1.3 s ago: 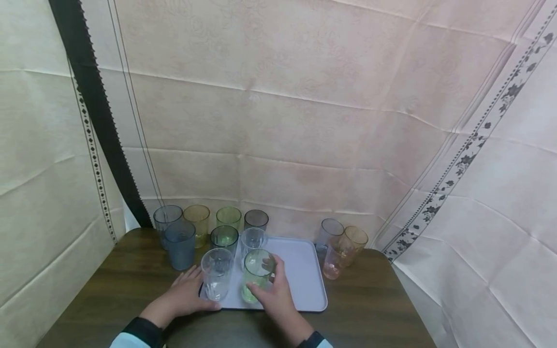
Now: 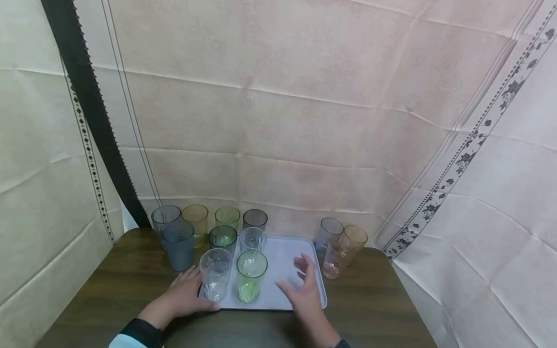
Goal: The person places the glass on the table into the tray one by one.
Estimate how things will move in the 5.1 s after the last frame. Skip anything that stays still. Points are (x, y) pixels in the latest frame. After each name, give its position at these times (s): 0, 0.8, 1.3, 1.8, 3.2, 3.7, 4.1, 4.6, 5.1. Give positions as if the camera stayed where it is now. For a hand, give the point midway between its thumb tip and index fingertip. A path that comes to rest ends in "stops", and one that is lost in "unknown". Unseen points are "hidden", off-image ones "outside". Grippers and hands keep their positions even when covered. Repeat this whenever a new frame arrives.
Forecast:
pink glass: (336, 258) (336, 258) (337, 256) (338, 256) (283, 231) stops
right hand: (287, 266) (342, 262) (339, 250) (338, 251) (283, 224) (281, 225) (280, 224) (282, 227) (302, 255)

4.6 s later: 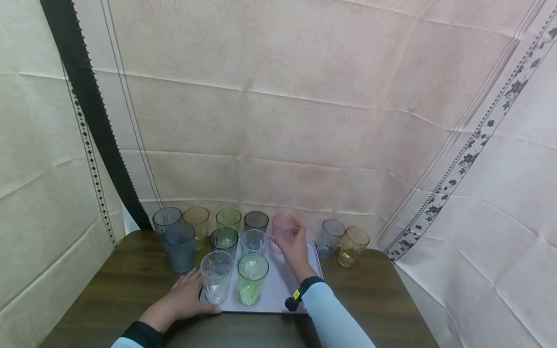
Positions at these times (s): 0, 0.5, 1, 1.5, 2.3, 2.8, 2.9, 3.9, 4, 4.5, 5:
pale amber glass: (352, 246) (352, 246) (352, 246) (353, 247) (354, 248) (353, 258) (352, 260) (286, 255) (284, 255) (280, 255) (280, 255)
right hand: (283, 229) (304, 257) (341, 255) (358, 241) (354, 241) (355, 251) (353, 253) (286, 247) (284, 246) (278, 247) (279, 249)

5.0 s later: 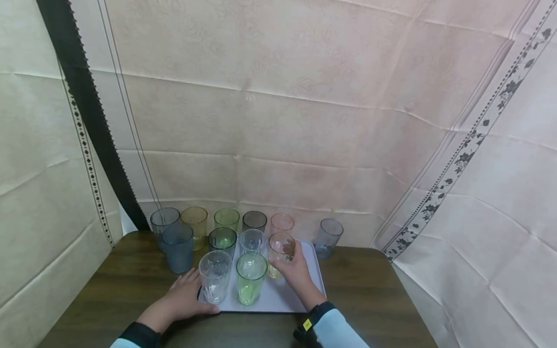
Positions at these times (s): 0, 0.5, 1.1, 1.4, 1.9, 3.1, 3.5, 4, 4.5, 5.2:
clear light blue glass: (327, 238) (327, 238) (327, 238) (328, 237) (328, 236) (319, 239) (312, 257) (309, 276) (287, 280) (281, 282)
right hand: (277, 248) (285, 254) (317, 253) (329, 239) (328, 228) (319, 230) (312, 247) (308, 265) (286, 269) (278, 271)

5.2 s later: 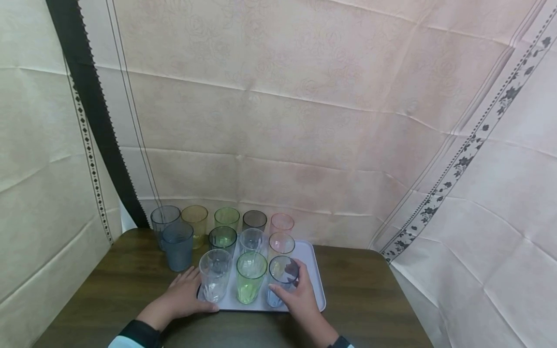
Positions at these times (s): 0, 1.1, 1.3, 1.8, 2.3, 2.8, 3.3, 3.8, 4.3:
frosted blue glass: (178, 246) (178, 246) (178, 246) (178, 246) (177, 247) (164, 274) (203, 306) (252, 314) (262, 315)
left hand: (210, 289) (174, 298) (170, 302) (168, 251) (172, 242) (163, 268) (203, 301) (249, 308) (254, 311)
right hand: (278, 271) (301, 301) (306, 308) (313, 315) (314, 317) (313, 316) (290, 315) (262, 314) (259, 313)

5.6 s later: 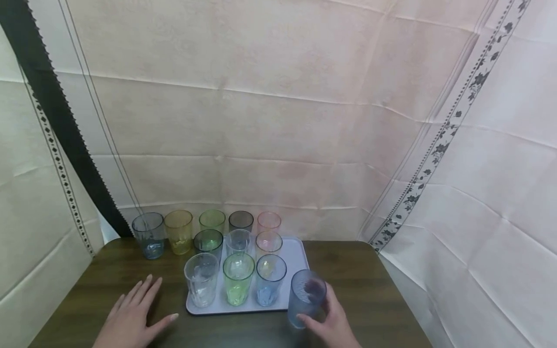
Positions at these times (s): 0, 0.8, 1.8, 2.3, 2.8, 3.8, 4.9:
frosted blue glass: (305, 299) (298, 237) (291, 235) stops
smoky blue-grey glass: (150, 236) (150, 236) (150, 236) (150, 236) (150, 236) (147, 237) (143, 281)
left hand: (168, 295) (165, 296) (162, 298) (163, 297) (163, 302) (139, 232) (143, 272)
right hand: (302, 297) (298, 234) (293, 231) (300, 244) (305, 297) (309, 307) (312, 307)

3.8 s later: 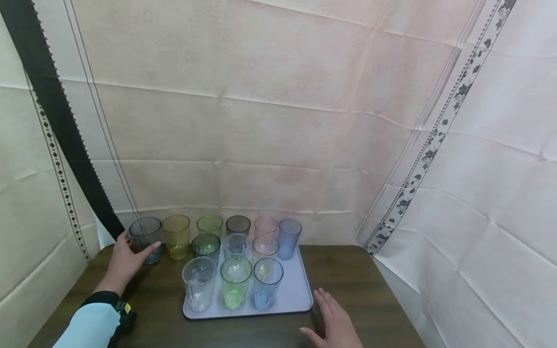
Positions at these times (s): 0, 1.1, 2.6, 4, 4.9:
smoky blue-grey glass: (147, 240) (143, 281) (251, 320) (297, 306) (293, 256)
left hand: (138, 236) (143, 274) (247, 324) (154, 300) (150, 306)
right hand: (306, 309) (308, 308) (249, 326) (292, 304) (290, 255)

